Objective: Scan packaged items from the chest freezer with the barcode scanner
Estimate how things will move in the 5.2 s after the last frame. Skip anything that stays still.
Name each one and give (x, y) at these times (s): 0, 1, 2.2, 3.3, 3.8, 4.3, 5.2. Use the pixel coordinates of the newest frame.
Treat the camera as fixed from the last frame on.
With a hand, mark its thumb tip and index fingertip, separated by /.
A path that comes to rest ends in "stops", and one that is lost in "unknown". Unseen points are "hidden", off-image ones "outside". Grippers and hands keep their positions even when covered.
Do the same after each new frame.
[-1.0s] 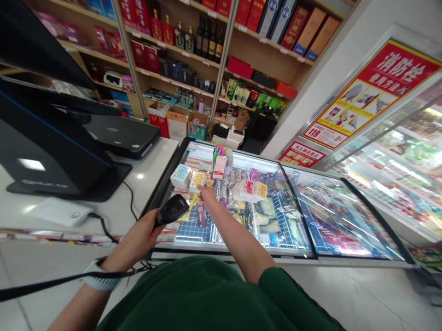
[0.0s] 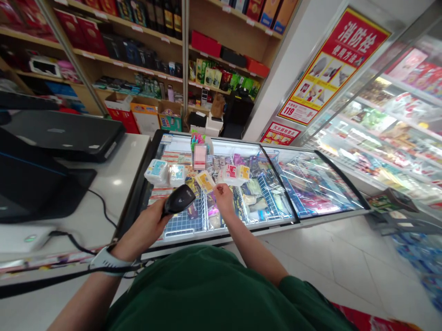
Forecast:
black barcode scanner: (179, 200) (183, 199) (174, 201) (148, 207) (172, 199) (182, 197) (178, 199)
clear box with blue label: (177, 173) (177, 173) (177, 173) hidden (201, 180) (205, 183) (209, 186)
left hand: (174, 212)/(175, 201) (178, 211)/(178, 201) (167, 214)/(167, 205) (141, 223)/(140, 212) (166, 212)/(166, 201) (175, 210)/(177, 201) (172, 211)/(173, 201)

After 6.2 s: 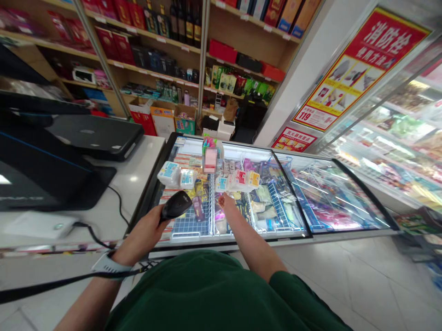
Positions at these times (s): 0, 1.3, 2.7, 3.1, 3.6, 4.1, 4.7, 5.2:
black barcode scanner: (176, 205) (161, 211) (188, 206) (187, 206) (182, 205) (180, 205) (169, 207) (157, 211)
clear box with blue label: (186, 177) (188, 179) (213, 188) (220, 188) (221, 184) stops
left hand: (170, 217)/(170, 208) (152, 226)/(153, 214) (181, 218)/(181, 210) (180, 217)/(180, 208) (175, 216)/(175, 208) (174, 215)/(174, 208) (161, 220)/(162, 210) (149, 225)/(149, 214)

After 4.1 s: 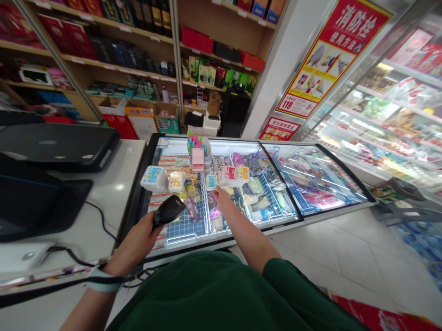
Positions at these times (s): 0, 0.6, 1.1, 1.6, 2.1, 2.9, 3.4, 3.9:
black barcode scanner: (169, 211) (156, 215) (144, 221) (139, 224) (145, 221) (175, 210) stops
clear box with yellow label: (175, 180) (175, 180) (175, 180) (175, 180) (185, 183) (201, 189) stops
left hand: (163, 223)/(162, 215) (149, 230)/(149, 220) (136, 238)/(135, 226) (132, 240)/(132, 229) (137, 237)/(137, 225) (168, 224)/(169, 214) stops
right hand: (217, 186)/(219, 189) (206, 195)/(207, 196) (188, 186)/(190, 189) (177, 186)/(181, 188) unknown

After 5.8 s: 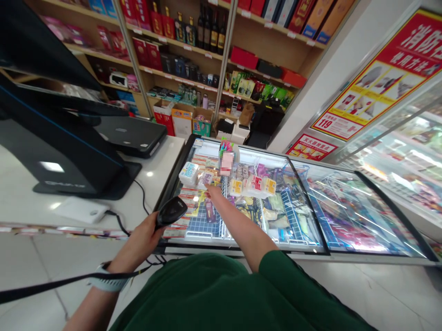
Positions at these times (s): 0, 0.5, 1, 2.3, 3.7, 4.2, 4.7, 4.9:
black barcode scanner: (171, 211) (175, 210) (188, 205) (207, 209) (187, 207) (167, 214) (178, 209) (189, 207)
clear box with purple label: (207, 179) (214, 184) (221, 188) (229, 197) (238, 186) stops
clear box with yellow label: hidden hidden (207, 177) (207, 177) (207, 177) (207, 177) (215, 184) (218, 188)
left hand: (165, 225)/(164, 214) (169, 223)/(169, 213) (181, 217)/(182, 208) (200, 219)/(200, 210) (180, 220)/(180, 209) (160, 227)/(160, 217) (171, 222)/(171, 213) (182, 219)/(182, 209)

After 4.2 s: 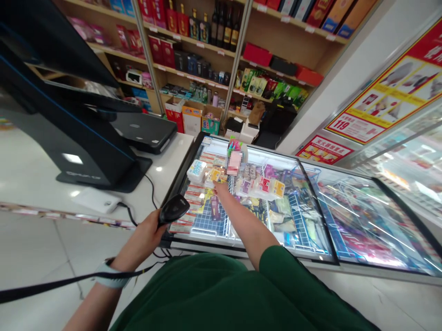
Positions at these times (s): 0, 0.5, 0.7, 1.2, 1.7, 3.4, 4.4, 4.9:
black barcode scanner: (174, 210) (185, 206) (195, 204) (215, 205) (217, 205) (198, 206) (174, 210) (199, 205)
clear box with yellow label: (213, 175) (221, 183) (225, 186) (233, 197) (233, 199) (247, 185) stops
clear box with purple label: hidden (213, 179) (213, 179) (213, 179) (213, 179) (213, 179) (223, 189) (227, 194)
left hand: (167, 222)/(167, 212) (178, 218)/(178, 209) (188, 216)/(189, 206) (208, 217)/(209, 207) (210, 215)/(211, 206) (192, 217)/(192, 206) (167, 222)/(167, 214) (191, 217)/(193, 206)

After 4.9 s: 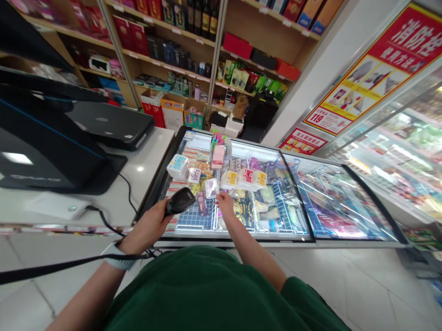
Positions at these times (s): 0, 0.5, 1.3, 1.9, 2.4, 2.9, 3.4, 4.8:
black barcode scanner: (180, 200) (198, 200) (201, 198) (191, 198) (171, 200) (145, 210) (134, 212) (189, 199)
clear box with purple label: (211, 188) (220, 192) (218, 191) (231, 177) stops
clear box with purple label: (194, 175) (194, 175) (194, 175) (194, 175) (194, 175) (194, 175) (192, 172) (215, 189)
left hand: (172, 213)/(174, 202) (190, 212)/(193, 201) (192, 208)/(193, 201) (185, 209)/(186, 199) (164, 212)/(164, 202) (139, 223)/(139, 215) (127, 227)/(125, 220) (181, 210)/(182, 201)
right hand: (217, 195)/(217, 196) (226, 201)/(226, 200) (225, 199)/(225, 199) (235, 183)/(236, 188) (217, 190)/(217, 194) (191, 180)/(200, 179) (188, 180)/(200, 176) (222, 196)/(222, 194)

